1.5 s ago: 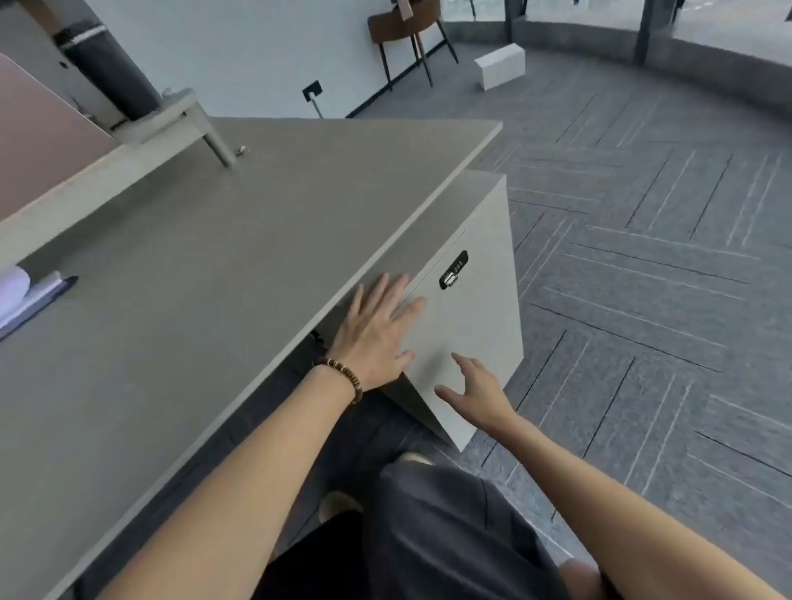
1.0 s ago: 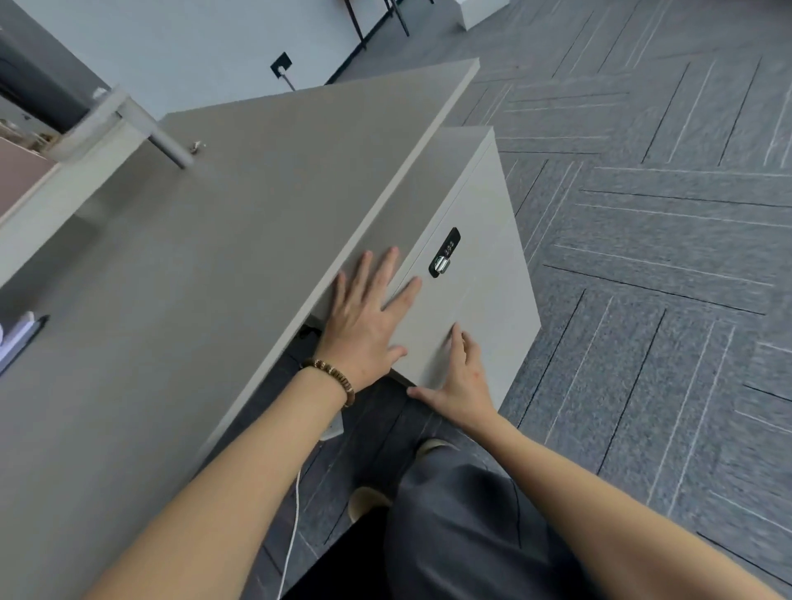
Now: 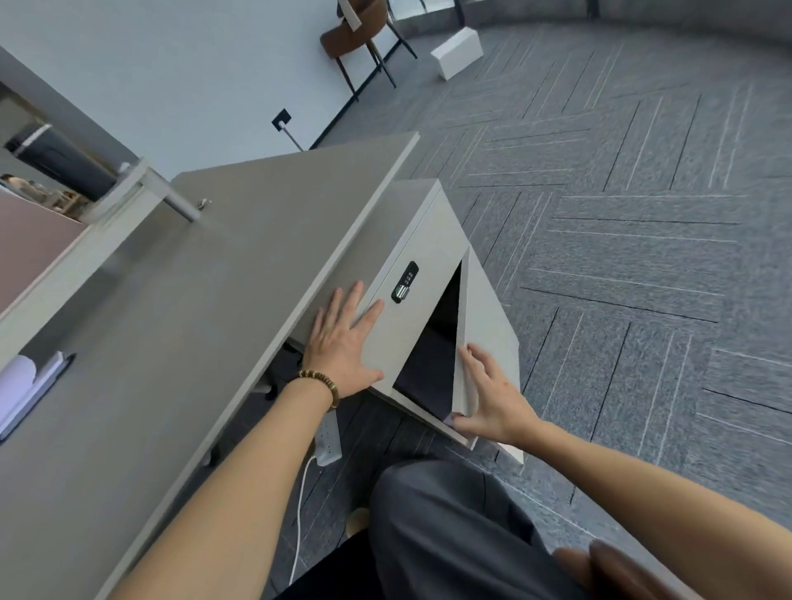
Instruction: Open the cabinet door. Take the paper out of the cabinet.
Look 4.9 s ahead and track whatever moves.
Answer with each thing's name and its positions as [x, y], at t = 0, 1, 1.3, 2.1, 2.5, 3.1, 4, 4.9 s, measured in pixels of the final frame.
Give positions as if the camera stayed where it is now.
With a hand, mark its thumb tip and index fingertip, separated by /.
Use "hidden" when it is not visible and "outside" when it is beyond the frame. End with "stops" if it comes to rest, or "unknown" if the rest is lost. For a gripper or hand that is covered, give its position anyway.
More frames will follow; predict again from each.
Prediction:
light gray cabinet door: [490, 343] [554, 324] [553, 313] [603, 286] stops
stack of white paper: [428, 375] [428, 375] [428, 375] [428, 375] [428, 375] [428, 375] [437, 358] [472, 370]
left hand: [383, 373]/[378, 294] [408, 369]/[378, 283] [409, 363]/[378, 283] [430, 382]/[428, 355] [458, 387]/[433, 368] [463, 396]/[428, 397] [464, 400]/[433, 405] [494, 428]/[474, 428]
right hand: [452, 416]/[463, 344] [595, 323]/[611, 292] [572, 312]/[607, 250] [488, 332]/[496, 293] [478, 353]/[484, 328] [483, 371]/[490, 354] [476, 365]/[484, 361] [532, 389]/[531, 380]

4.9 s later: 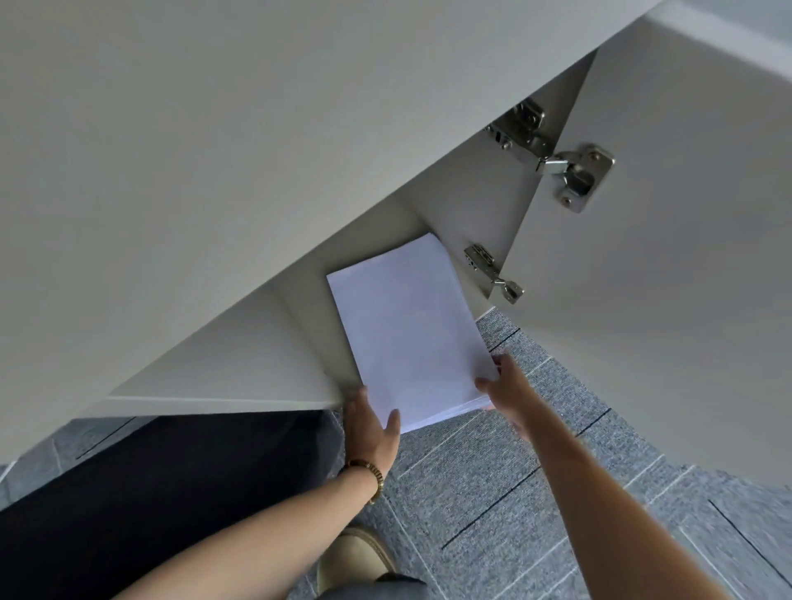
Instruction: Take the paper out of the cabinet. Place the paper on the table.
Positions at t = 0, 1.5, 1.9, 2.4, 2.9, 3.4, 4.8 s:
stack of white paper: [411, 332] [432, 451] hidden hidden hidden hidden hidden
left hand: [396, 415]/[367, 394] [373, 454]/[383, 420] [351, 590]/[375, 501] unknown
right hand: [483, 388]/[488, 368] [493, 435]/[502, 412] outside/[618, 562] unknown

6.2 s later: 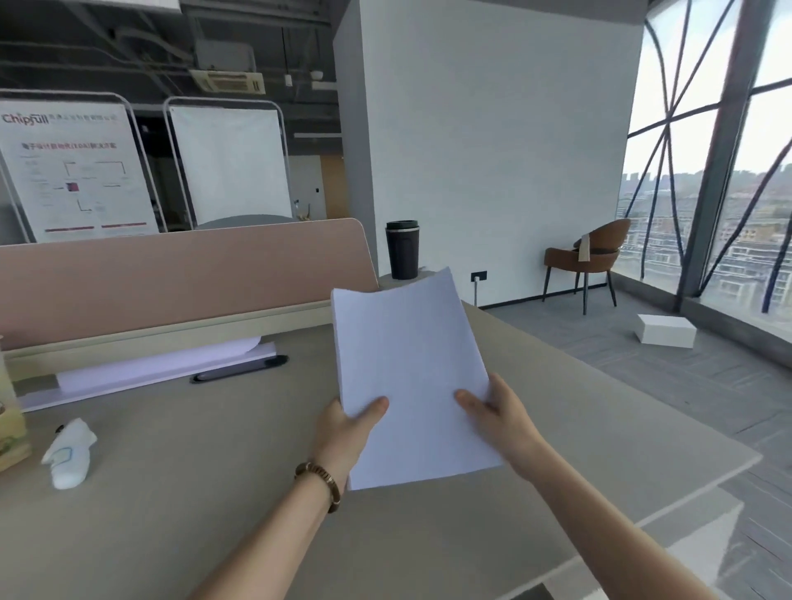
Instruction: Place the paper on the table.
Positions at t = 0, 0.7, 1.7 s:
stack of white paper: [412, 381] [485, 373] [494, 363]
left hand: [385, 402]/[382, 397] [459, 374]/[447, 382] [468, 368]/[441, 370]
right hand: [456, 392]/[463, 389] [511, 370]/[517, 374] [526, 354]/[538, 363]

